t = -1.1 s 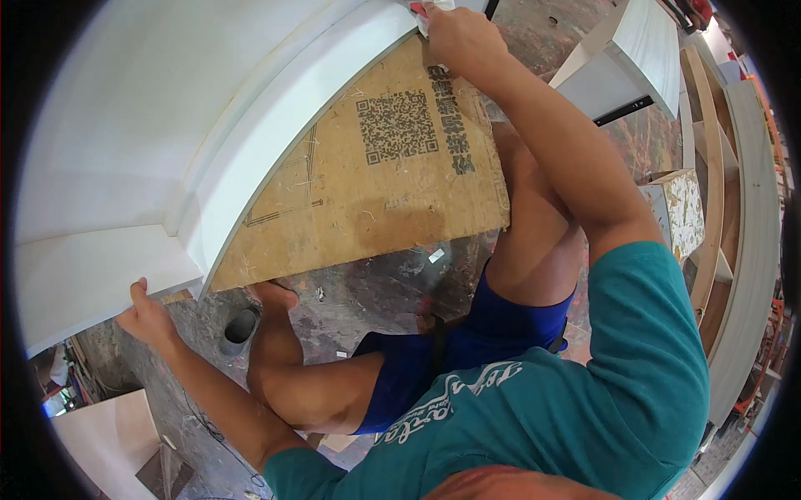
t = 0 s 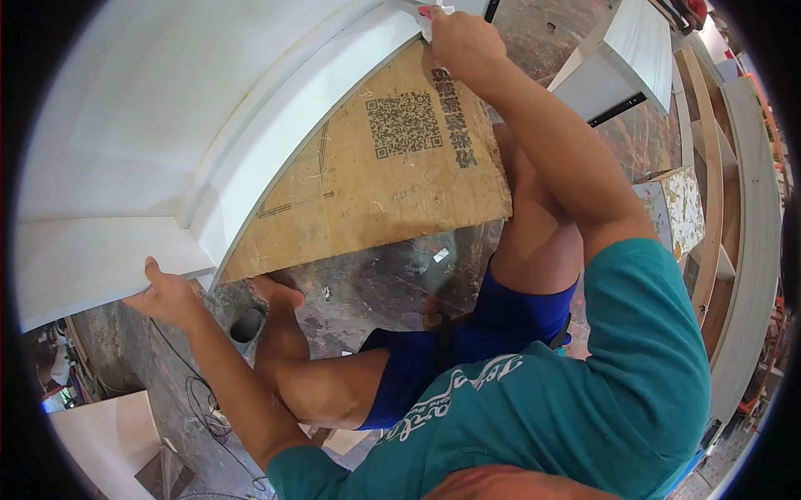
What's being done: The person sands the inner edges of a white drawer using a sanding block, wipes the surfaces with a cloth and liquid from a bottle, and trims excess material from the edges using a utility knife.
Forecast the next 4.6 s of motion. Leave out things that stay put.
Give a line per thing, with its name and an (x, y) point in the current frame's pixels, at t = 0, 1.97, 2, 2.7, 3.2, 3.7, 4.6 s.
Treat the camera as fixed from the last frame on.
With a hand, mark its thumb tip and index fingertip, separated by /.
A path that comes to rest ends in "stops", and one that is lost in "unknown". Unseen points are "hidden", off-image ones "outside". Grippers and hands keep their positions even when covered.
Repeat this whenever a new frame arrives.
white wooden drawer: (175, 106) (158, 120) (157, 130) (186, 123) (192, 155) (188, 163) (180, 176)
red utility knife: (424, 11) (339, 59) (349, 60) (373, 100) (285, 181) (282, 194) (281, 211)
left hand: (146, 261)/(122, 268) (152, 263)/(130, 270) (153, 261)/(130, 269) (205, 238)/(138, 265) (192, 255)/(164, 245) unknown
right hand: (438, 33)/(433, 13) (322, 70)/(301, 54) (349, 60)/(337, 37) (387, 101)/(394, 93) (302, 179)/(298, 175) (290, 197)/(296, 194) (290, 217)/(290, 211)

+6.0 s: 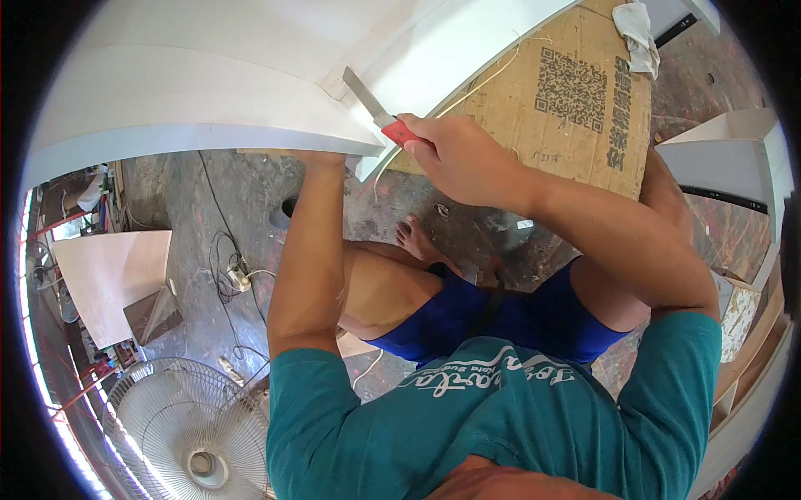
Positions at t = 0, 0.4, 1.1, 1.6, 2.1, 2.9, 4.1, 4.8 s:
white wooden drawer: (275, 37) (261, 43) (271, 32) (273, 32) (280, 29) (295, 37) outside outside
red utility knife: (397, 130) (387, 139) (393, 127) (410, 93) (428, 87) (404, 140) (664, 54) (695, 301)
left hand: (318, 113)/(299, 88) (319, 111)/(296, 94) (327, 108)/(312, 92) (337, 107)/(314, 86) (339, 109)/(314, 88) (344, 106)/(323, 91) (323, 113)/(213, 110) (272, 104)/(204, 107)
right hand: (412, 139)/(399, 123) (405, 147)/(401, 140) (412, 136)/(406, 139) (426, 108)/(419, 98) (445, 99)/(462, 118) (424, 147)/(432, 166) (676, 79)/(651, 60) (691, 301)/(682, 296)

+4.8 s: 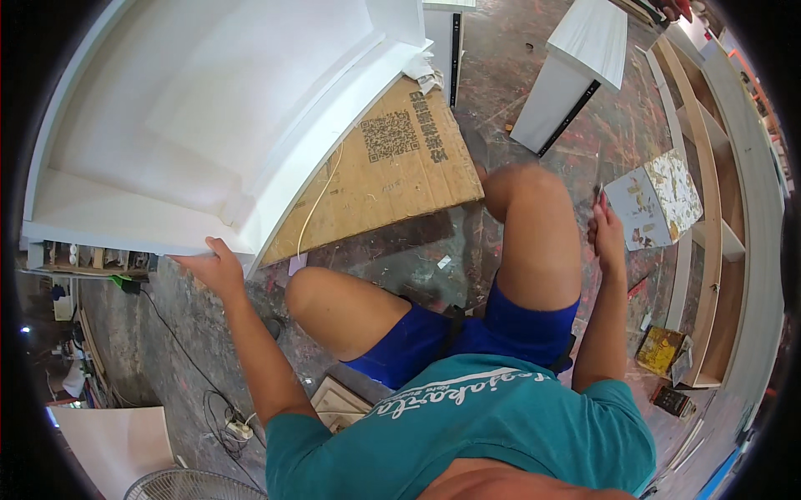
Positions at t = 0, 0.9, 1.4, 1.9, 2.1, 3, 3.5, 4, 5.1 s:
white wooden drawer: (219, 106) (254, 129) (269, 135) (265, 138) (265, 136) (271, 149) (266, 136) (230, 130) (230, 130)
red utility knife: (601, 200) (370, 117) (379, 116) (386, 128) (387, 131) (383, 151) (369, 154) (373, 146) (373, 146)
white cloth: (423, 70) (423, 70) (423, 70) (423, 70) (423, 70) (423, 70) (423, 70) (409, 72) (265, 184)
left hand: (209, 237)/(164, 248) (207, 250)/(180, 263) (206, 252)/(179, 263) (207, 253)/(182, 264) (207, 252)/(185, 263) (208, 252)/(186, 262) (207, 253)/(188, 262) (194, 284)/(168, 304) (217, 261)/(204, 265)
right hand: (596, 203)/(588, 208) (384, 122)/(375, 118) (378, 130)/(370, 118) (396, 146)/(388, 145) (394, 146)/(388, 139) (394, 161)/(385, 149) (381, 164)/(374, 152) (412, 73)/(411, 64) (314, 123)/(319, 123)

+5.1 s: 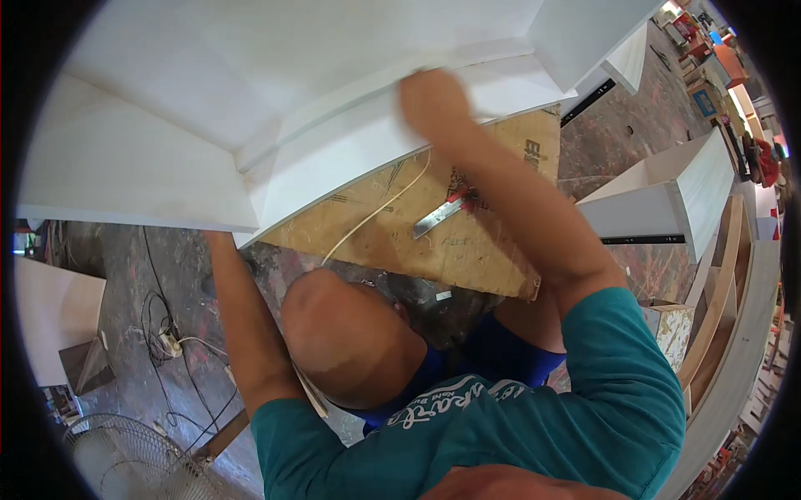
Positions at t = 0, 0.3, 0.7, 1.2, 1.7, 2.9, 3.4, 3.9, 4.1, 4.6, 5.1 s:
red utility knife: (456, 203) (456, 203) (456, 203) (456, 203) (456, 203) (456, 203) (456, 203) (456, 203) (456, 203) (456, 203) (513, 179)
white cloth: (313, 144) (253, 167) (479, 75) (447, 91) (449, 108) (560, 145) (511, 133) (498, 122) (530, 126) (469, 117) (469, 117)
clear plastic bottle with blue cap: hidden hidden hidden (155, 238) (295, 157) (501, 155) (473, 128) (443, 106) (457, 118) (406, 82) (388, 86)
left hand: (219, 182)/(204, 178) (222, 174)/(205, 171) (216, 180)/(199, 174) (172, 231)/(158, 235) (335, 178)/(296, 129) (517, 186)/(519, 126) (496, 155)/(486, 112) (465, 134)/(458, 86) (476, 139)/(460, 101) (430, 103)/(411, 82) (418, 89)/(395, 78)
right hand: (409, 99)/(413, 100) (276, 201)/(273, 203) (480, 81)/(478, 79) (456, 110)/(432, 94) (459, 81)/(460, 79) (604, 100)/(576, 96) (534, 102)/(531, 82) (505, 94)/(494, 86) (549, 78)/(522, 73) (496, 86)/(500, 83) (523, 188)/(511, 168)

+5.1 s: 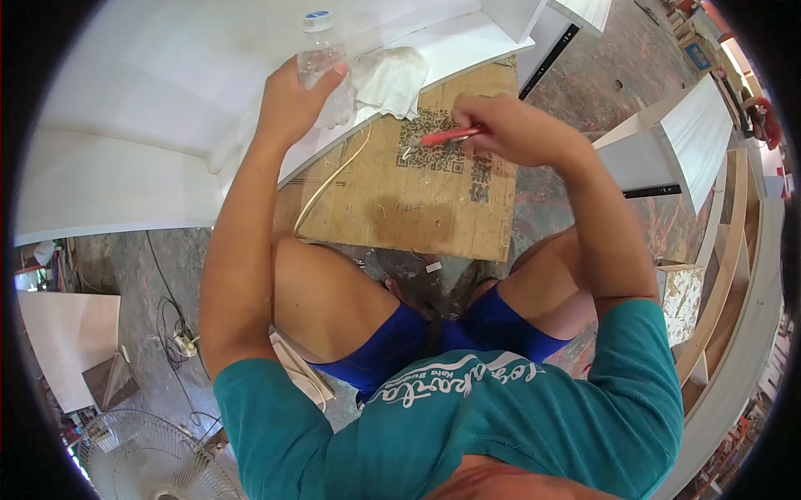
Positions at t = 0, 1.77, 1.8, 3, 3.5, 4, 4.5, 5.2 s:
red utility knife: (451, 135) (476, 33) (474, 35) (474, 53) (469, 52) (469, 56) (467, 55) (446, 82)
clear plastic bottle with blue cap: (324, 70) (336, 64) (338, 64) (352, 36) (336, 36) stops
left hand: (349, 67)/(332, 60) (354, 81)/(316, 55) (353, 85)/(314, 55) (380, 43)/(332, 18) (370, 32)/(339, 24) (364, 28)/(337, 24) stops
right hand: (481, 146)/(465, 127) (485, 44)/(495, 67) (482, 49)/(490, 67) (482, 64)/(481, 56) (483, 64)/(480, 54) (483, 66)/(481, 53) (483, 64)/(480, 52) (465, 86)/(455, 76)

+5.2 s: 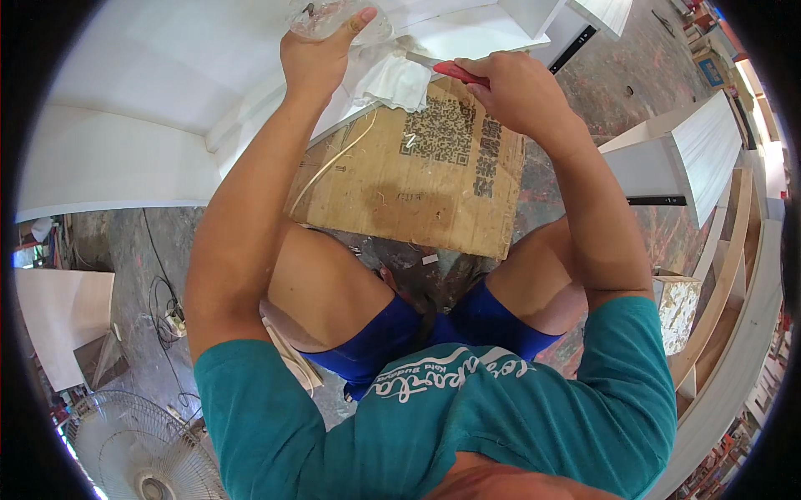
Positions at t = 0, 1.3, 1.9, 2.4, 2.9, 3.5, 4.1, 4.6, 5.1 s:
left hand: (371, 13)/(344, 10) (372, 15)/(340, 10) (363, 14)/(318, 22) (367, 14)/(330, 18) (367, 15)/(320, 23) (368, 13)/(328, 18) (370, 14)/(337, 18) (366, 14)/(329, 21) (369, 13)/(346, 15)

